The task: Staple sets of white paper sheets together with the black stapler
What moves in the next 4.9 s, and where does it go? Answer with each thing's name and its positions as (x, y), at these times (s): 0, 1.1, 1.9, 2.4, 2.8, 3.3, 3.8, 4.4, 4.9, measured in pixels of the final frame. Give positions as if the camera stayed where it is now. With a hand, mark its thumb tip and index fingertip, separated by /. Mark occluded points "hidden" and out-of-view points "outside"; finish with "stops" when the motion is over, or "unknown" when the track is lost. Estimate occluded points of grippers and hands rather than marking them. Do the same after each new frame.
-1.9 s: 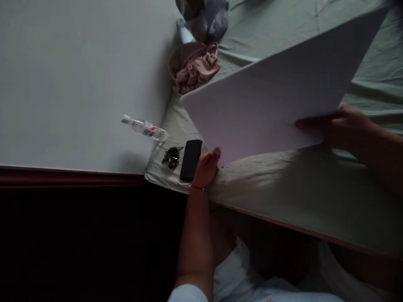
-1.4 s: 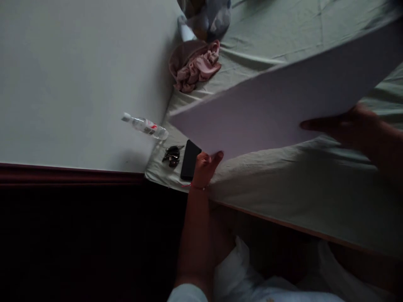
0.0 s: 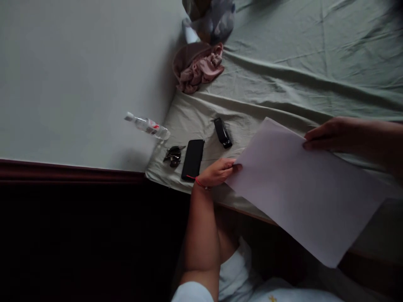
stack of white paper sheets: (302, 185) (299, 180) (295, 172) (293, 173) (304, 185) (308, 190) (275, 151) (275, 118) (277, 120)
left hand: (246, 167)/(241, 174) (221, 145)/(217, 142) (210, 149)/(222, 132) (215, 154)/(225, 135) (217, 148)/(221, 133) (235, 163)/(240, 163) (221, 162)/(222, 161) (232, 153)/(224, 154) (224, 146)/(220, 152)
right hand: (301, 148)/(311, 140) (292, 138)/(295, 142) (292, 137)/(293, 139) (293, 138)/(292, 140) (292, 147)/(295, 150) (295, 154)/(302, 158) unknown

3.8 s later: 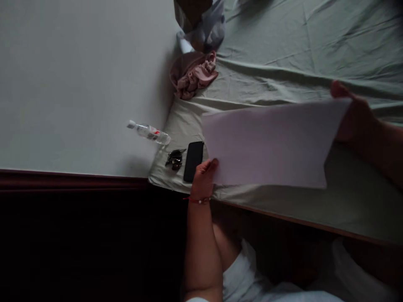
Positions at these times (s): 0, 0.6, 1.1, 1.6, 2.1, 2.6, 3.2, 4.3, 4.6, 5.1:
stack of white paper sheets: (271, 145) (268, 114) (270, 116) (270, 112) (272, 105) (275, 103) (273, 109) (273, 105) (269, 112) (270, 108)
left hand: (220, 159)/(221, 159) (230, 151)/(223, 152) (222, 144)/(219, 150) (224, 144)/(220, 147) (228, 145)/(221, 145) (223, 141)/(217, 150) (217, 141)/(218, 146) (207, 136)/(219, 140) (221, 138)/(218, 140) (214, 136)/(217, 143)

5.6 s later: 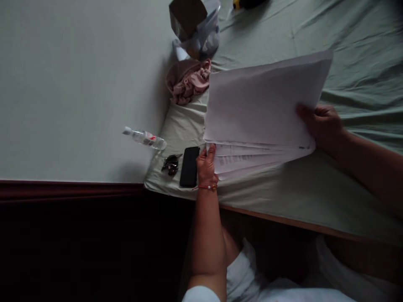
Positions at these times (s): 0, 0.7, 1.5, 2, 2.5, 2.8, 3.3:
stack of white paper sheets: (263, 114) (262, 114) (260, 122) (253, 98) (251, 101) (252, 112) (254, 123)
left hand: (216, 143)/(215, 144) (213, 143)/(212, 144) (211, 143)/(212, 146) (211, 147)/(203, 146) (212, 150)/(204, 148) (218, 155)/(207, 152) (213, 154)/(204, 151)
right hand: (294, 106)/(296, 117) (293, 106)/(295, 116) (289, 113)/(295, 119) (291, 120)/(300, 107) (293, 124)/(300, 106) (285, 132)/(287, 110) (285, 138)/(287, 121)

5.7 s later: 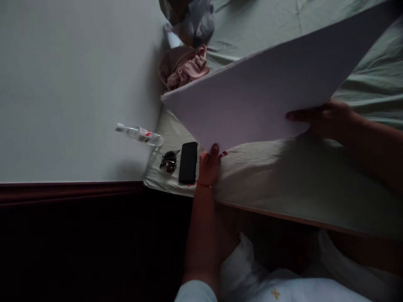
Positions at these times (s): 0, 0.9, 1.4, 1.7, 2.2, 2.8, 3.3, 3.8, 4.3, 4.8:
stack of white paper sheets: (264, 94) (301, 165) (285, 165) (284, 167) (280, 167) (285, 168) (285, 165) (286, 165) (283, 163) (278, 159)
left hand: (217, 143)/(221, 152) (238, 164)/(235, 182) (224, 147)/(218, 155) (226, 147)/(220, 154) (217, 146)/(218, 149) (209, 152)/(212, 137) (214, 144)/(211, 137) (208, 151)/(217, 132) (212, 153)/(219, 134) (198, 141)/(204, 138)
right hand: (286, 118)/(288, 105) (299, 130)/(302, 128) (281, 139)/(278, 140) (275, 134)/(275, 140) (277, 134)/(274, 140) (276, 133)/(278, 138) (278, 130)/(278, 135) (278, 129)/(279, 135) (279, 129)/(276, 134) (282, 125)/(277, 125)

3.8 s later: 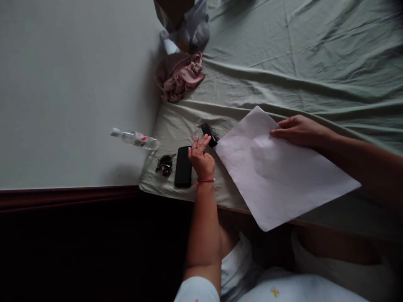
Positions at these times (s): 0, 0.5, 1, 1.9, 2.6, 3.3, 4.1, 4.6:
stack of white paper sheets: (277, 168) (275, 166) (270, 162) (262, 153) (262, 152) (264, 151) (233, 121) (251, 130)
left hand: (203, 155)/(212, 137) (207, 157)/(214, 138) (193, 146)/(199, 142) (219, 146)/(219, 157) (219, 144)/(222, 154) (222, 144)/(222, 158) (199, 143)/(203, 151) (209, 154)/(202, 150)
right hand: (269, 134)/(271, 140) (270, 134)/(267, 139) (272, 130)/(268, 131) (268, 128)/(266, 129) (269, 127)/(268, 129) (270, 124)/(270, 128) (274, 141)/(270, 135) unknown

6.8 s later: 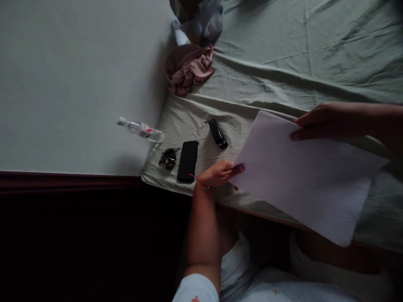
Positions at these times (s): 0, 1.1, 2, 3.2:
stack of white paper sheets: (305, 172) (293, 165) (289, 164) (265, 143)
left hand: (247, 168)/(239, 186) (217, 145)/(215, 143) (212, 150)/(220, 136) (238, 142)/(238, 145)
right hand: (287, 139)/(295, 138) (273, 128)/(276, 133) (273, 131)/(273, 135) (276, 117)/(273, 123)

